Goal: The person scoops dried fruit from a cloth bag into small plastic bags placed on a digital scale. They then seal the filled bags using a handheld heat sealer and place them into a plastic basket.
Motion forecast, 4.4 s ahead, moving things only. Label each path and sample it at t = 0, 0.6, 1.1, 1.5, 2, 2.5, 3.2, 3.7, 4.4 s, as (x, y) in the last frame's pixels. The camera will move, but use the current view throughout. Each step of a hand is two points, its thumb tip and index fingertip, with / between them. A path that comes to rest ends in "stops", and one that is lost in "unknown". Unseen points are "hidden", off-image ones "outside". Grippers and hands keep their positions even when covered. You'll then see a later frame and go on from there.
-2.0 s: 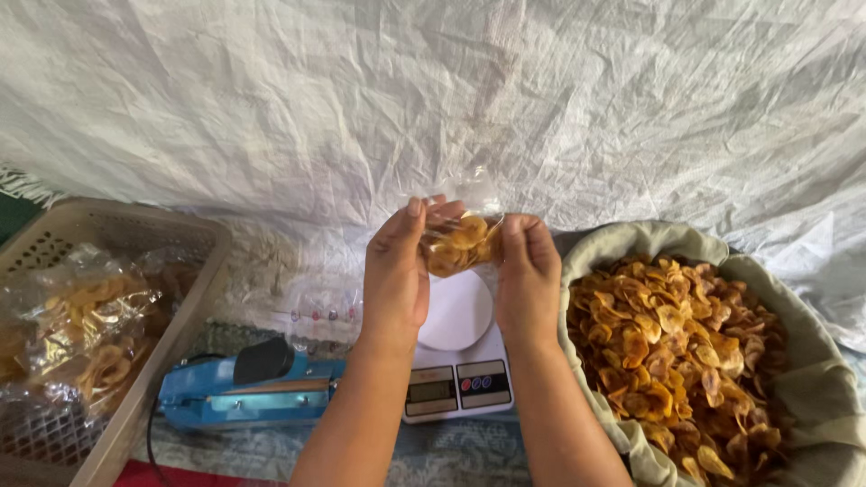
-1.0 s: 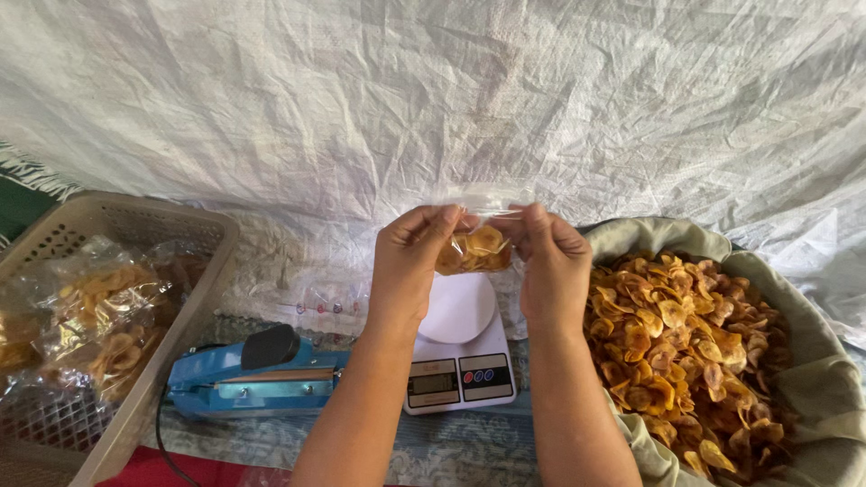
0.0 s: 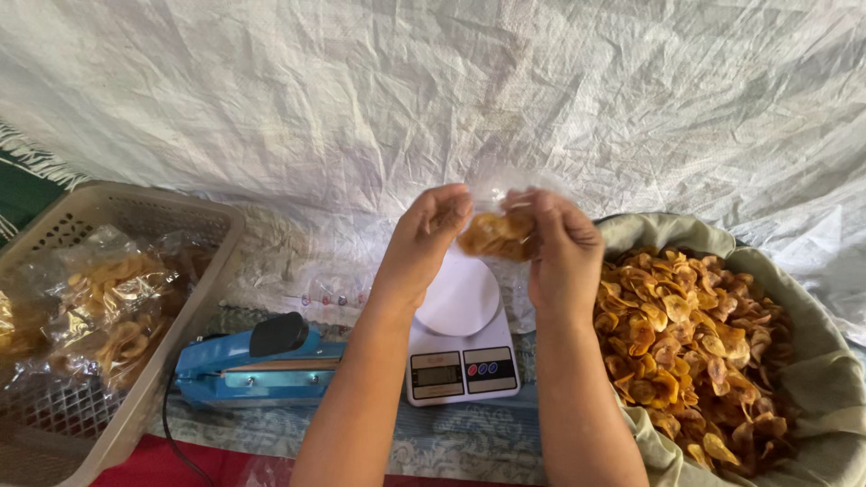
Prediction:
small clear bag of dried fruit chips: (499, 226) (471, 233) (468, 238) (458, 239) (465, 246) (308, 339) (287, 348) (272, 355) (243, 336)
blue heat sealer: (267, 368) (267, 368) (267, 368) (267, 368) (267, 368) (267, 368) (267, 368) (267, 368) (244, 369)
left hand: (462, 208)/(466, 197) (444, 194)/(455, 199) (441, 196)/(451, 194) (431, 194)/(446, 194) (418, 218)/(405, 197) (295, 390)/(294, 370) (245, 380)/(236, 366) (265, 382)/(237, 370) (279, 387)/(221, 374)
right hand: (542, 200)/(530, 197) (527, 201)/(505, 198) (516, 206)/(505, 193) (513, 207)/(500, 198) (488, 212)/(475, 205) (296, 358)/(266, 345) (290, 412)/(251, 379) (274, 370)/(244, 349) (275, 367)/(244, 350)

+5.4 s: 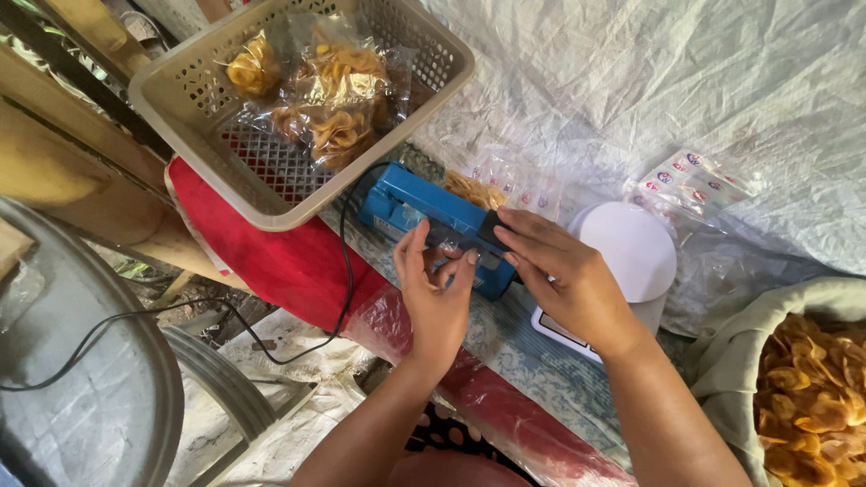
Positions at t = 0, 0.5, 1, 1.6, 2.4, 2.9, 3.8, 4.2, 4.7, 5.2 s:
left hand: (471, 260)/(429, 222) (474, 263)/(429, 221) (472, 255)/(437, 223) (470, 255)/(447, 229) (472, 255)/(438, 222) (472, 249)/(442, 220) (476, 258)/(430, 218) (476, 261)/(429, 218) (440, 246)/(418, 230) (453, 237)/(458, 251)
right hand: (510, 261)/(500, 229) (511, 263)/(500, 234) (513, 263)/(507, 240) (514, 263)/(507, 239) (518, 254)/(507, 226) (508, 232)/(496, 202) (505, 255)/(494, 226) (504, 256)/(495, 227) (507, 257)/(499, 230) (510, 259)/(500, 233)

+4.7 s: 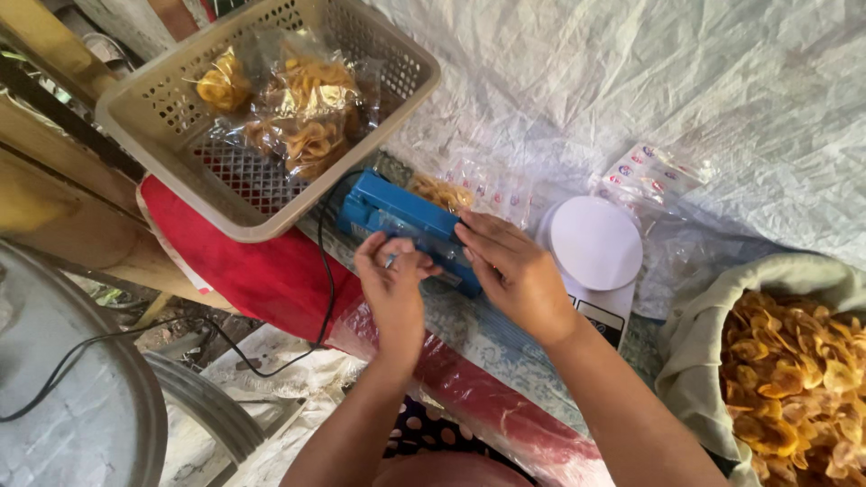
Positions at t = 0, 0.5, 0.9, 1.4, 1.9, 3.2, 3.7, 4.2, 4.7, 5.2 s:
small clear bag of dried fruit chips: (440, 196) (442, 198) (444, 199) (442, 201) (439, 227) (631, 274) (651, 195) (417, 57) stops
blue heat sealer: (413, 227) (413, 230) (416, 232) (417, 233) (418, 230) (437, 233) stops
left hand: (408, 248)/(386, 234) (421, 239)/(427, 252) (430, 242)/(437, 253) (430, 243)/(437, 253) (433, 239)/(441, 249) (637, 263)/(645, 255) (646, 169)/(652, 163) (432, 36)/(408, 9) (680, 243)/(700, 208) (681, 226)/(674, 224)
right hand: (471, 253)/(461, 228) (474, 255)/(462, 230) (471, 253)/(463, 231) (471, 255)/(463, 233) (469, 235)/(461, 207) (647, 274)/(637, 253) (712, 272)/(695, 255) (658, 301)/(665, 284) (694, 282)/(707, 256) (702, 279)/(742, 262)

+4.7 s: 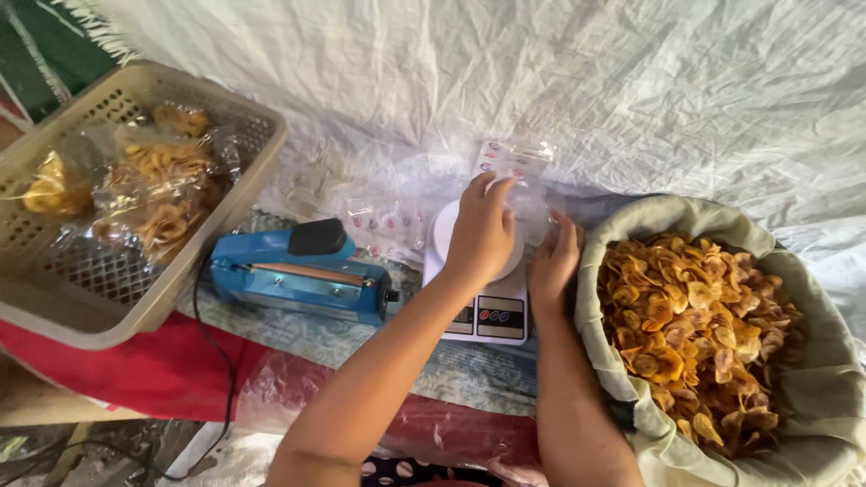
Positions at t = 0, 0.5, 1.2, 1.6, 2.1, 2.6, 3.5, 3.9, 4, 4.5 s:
small clear plastic bag: (521, 187) (536, 189) (558, 202) (560, 195) (585, 213) (574, 221) (620, 252) (615, 275) (616, 272) (613, 258)
left hand: (512, 212)/(514, 178) (523, 195)/(518, 195) (544, 176)/(541, 193) (537, 170)/(537, 174) (571, 196)/(571, 199) (572, 202)/(552, 202) (604, 249)/(621, 234) (603, 279)/(622, 257) (605, 284)/(624, 257) (601, 263)/(616, 236)
right hand: (553, 238)/(553, 213) (551, 234)/(572, 210) (567, 208)/(567, 214) (611, 177)/(605, 180) (608, 182)/(609, 177) (578, 181)/(584, 178) (692, 354)/(680, 327) (708, 288)/(699, 272) (658, 275)/(651, 261) (706, 277)/(697, 258)

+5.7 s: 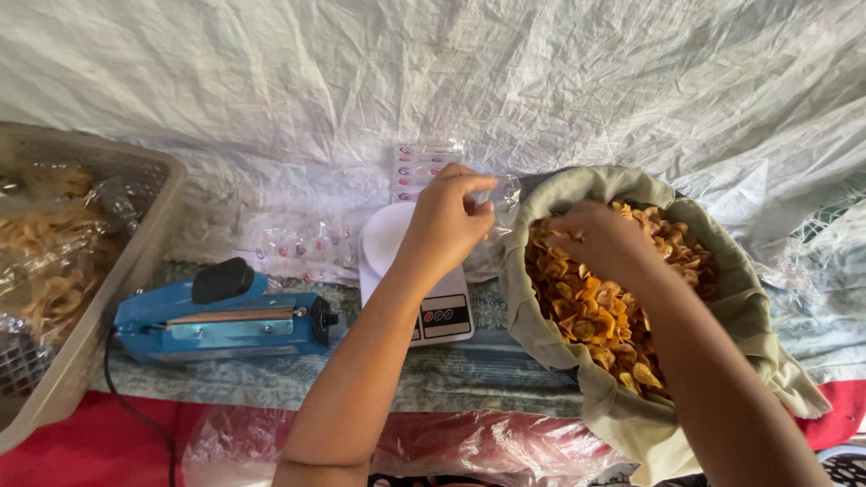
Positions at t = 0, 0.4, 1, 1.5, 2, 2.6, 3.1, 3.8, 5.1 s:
right hand: (553, 244)/(552, 228) (569, 214)/(559, 205) (559, 213)/(562, 221) (551, 192)/(544, 179) (547, 172)/(542, 161) (602, 209)/(599, 213) (516, 192)/(521, 181) (579, 233)/(587, 225) (539, 207)/(516, 195)

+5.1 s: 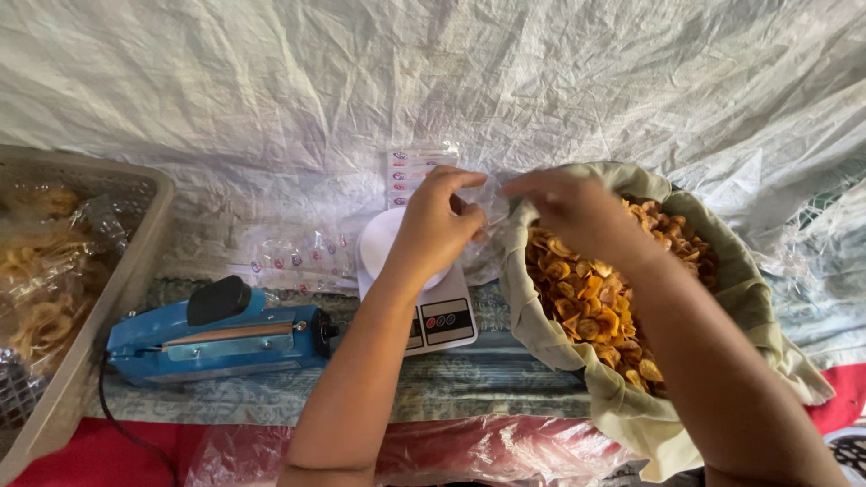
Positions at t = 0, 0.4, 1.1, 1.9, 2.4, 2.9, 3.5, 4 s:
small clear plastic bag: (489, 216) (487, 214) (493, 232) (511, 234) (508, 244) (491, 211) (500, 218) (505, 220)
left hand: (478, 210)/(483, 182) (476, 214)/(484, 183) (490, 223)/(498, 193) (508, 238)/(517, 203) (490, 226)/(505, 200) (473, 208)/(482, 195) (482, 214)/(491, 201) (487, 215)/(494, 199)
right hand: (534, 207)/(511, 196) (602, 235)/(601, 230) (534, 215)/(519, 199) (614, 228)/(604, 212) (535, 227)/(502, 207) (596, 257)/(595, 247) (613, 268)/(594, 249) (610, 265)/(598, 243)

